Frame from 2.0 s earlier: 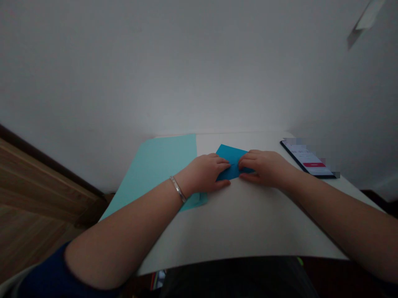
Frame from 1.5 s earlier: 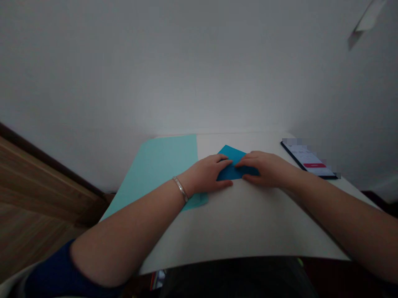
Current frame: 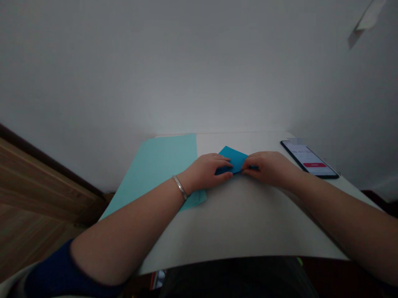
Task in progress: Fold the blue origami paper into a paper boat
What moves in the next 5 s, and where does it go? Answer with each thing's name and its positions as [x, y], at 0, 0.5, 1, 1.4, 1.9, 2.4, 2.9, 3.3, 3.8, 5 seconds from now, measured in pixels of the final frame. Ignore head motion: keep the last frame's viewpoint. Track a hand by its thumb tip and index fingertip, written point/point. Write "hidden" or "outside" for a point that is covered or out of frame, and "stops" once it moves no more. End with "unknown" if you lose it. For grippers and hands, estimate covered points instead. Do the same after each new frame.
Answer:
blue origami paper: [236, 161] [235, 163] [231, 163] [233, 166] [233, 166] [232, 167] [232, 168] [232, 169] stops
left hand: [231, 175]/[234, 168] [226, 175]/[226, 172] [226, 171]/[226, 169] [223, 167]/[221, 167] [226, 168]/[225, 168] [226, 168]/[225, 165] [226, 170]/[225, 163] [222, 170]/[227, 161] [224, 172]/[231, 162] [226, 174]/[234, 160]
right hand: [245, 171]/[241, 171] [241, 172]/[242, 168] [241, 173]/[235, 170] [246, 165]/[243, 167] [242, 167]/[237, 164] [240, 165]/[236, 162] [236, 165]/[238, 165] [241, 166]/[242, 164] [241, 167]/[243, 168] [236, 166]/[236, 164]

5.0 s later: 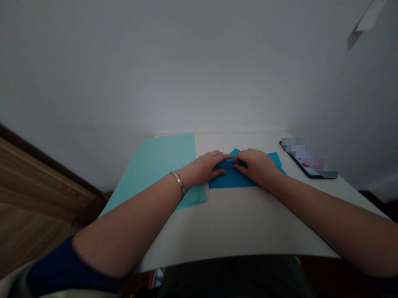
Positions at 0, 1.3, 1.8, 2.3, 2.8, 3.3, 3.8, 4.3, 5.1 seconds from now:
blue origami paper: [231, 171] [240, 169] [240, 169] [234, 169] [229, 165] [228, 164] [230, 161] [233, 161] [235, 161]
left hand: [224, 172]/[233, 159] [225, 170]/[230, 164] [224, 169]/[230, 164] [224, 168]/[230, 164] [224, 165]/[226, 162] [222, 163]/[223, 163] [221, 166]/[226, 165] [220, 167]/[224, 167] [219, 167]/[223, 167]
right hand: [235, 165]/[234, 163] [256, 163]/[258, 161] [258, 162]/[260, 161] [252, 163]/[238, 164] [235, 168]/[224, 169] [235, 166]/[224, 166] [237, 165]/[232, 166] [244, 164]/[242, 166] [262, 160]/[259, 162]

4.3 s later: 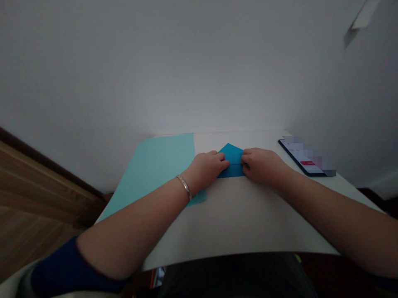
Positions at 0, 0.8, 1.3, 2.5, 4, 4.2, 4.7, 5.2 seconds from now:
left hand: [222, 168]/[225, 168] [221, 168]/[225, 167] [221, 167]/[224, 167] [226, 167]/[231, 163] [211, 164]/[208, 169] [210, 162]/[209, 165] [224, 167]/[223, 168] [224, 167]/[220, 167]
right hand: [245, 164]/[244, 167] [263, 160]/[260, 162] unknown

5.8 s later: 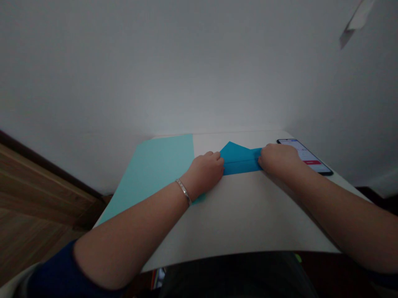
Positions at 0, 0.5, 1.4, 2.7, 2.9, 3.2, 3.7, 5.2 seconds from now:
blue origami paper: [238, 160] [236, 159] [235, 165] [236, 157] [233, 147] [244, 145] [246, 155] [240, 166]
left hand: [223, 168]/[218, 168] [221, 167]/[219, 162] [216, 161]/[221, 152] [214, 154]/[212, 153] [212, 149]/[211, 147] [216, 151]/[217, 151] [223, 163]/[227, 162] [219, 164]/[230, 164]
right hand: [261, 155]/[262, 159] [254, 156]/[260, 157] [245, 155]/[247, 142] [257, 141]/[254, 138] [252, 146]/[251, 142] [255, 146]/[257, 131] [257, 150]/[252, 140] [251, 171]/[235, 166]

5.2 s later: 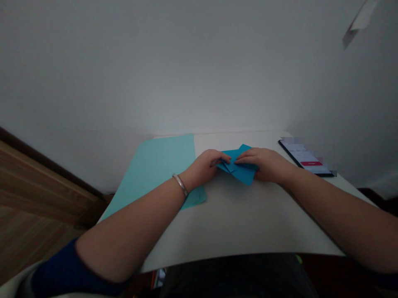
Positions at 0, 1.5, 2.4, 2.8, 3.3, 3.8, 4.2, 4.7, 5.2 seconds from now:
blue origami paper: [240, 166] [234, 159] [235, 162] stops
left hand: [218, 162]/[230, 163] [222, 165]/[220, 165] [223, 166]/[217, 164] [222, 167]/[217, 164] [225, 171]/[223, 164] [225, 172]/[221, 166] [221, 174]/[214, 173] [219, 174]/[219, 166] [221, 168]/[223, 160]
right hand: [251, 170]/[235, 165] [246, 163]/[248, 164] [245, 162]/[249, 160] [245, 161]/[249, 159] [251, 160]/[255, 157] [239, 164]/[240, 163] stops

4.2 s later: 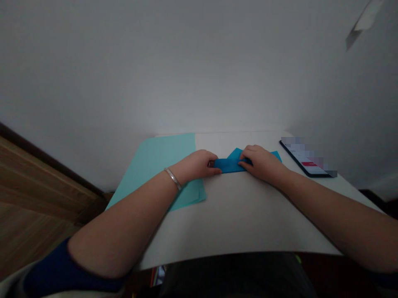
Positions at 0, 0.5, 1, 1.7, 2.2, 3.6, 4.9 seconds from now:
left hand: [220, 172]/[212, 170] [217, 172]/[217, 164] [219, 166]/[222, 158] [223, 167]/[229, 165] [225, 169]/[227, 164] [228, 177]/[239, 165] [230, 182]/[235, 166]
right hand: [240, 162]/[242, 163] [240, 163]/[242, 163] [239, 162]/[241, 162] [247, 162]/[251, 161] [248, 162]/[251, 163] [248, 160]/[250, 160] [241, 166]/[236, 167]

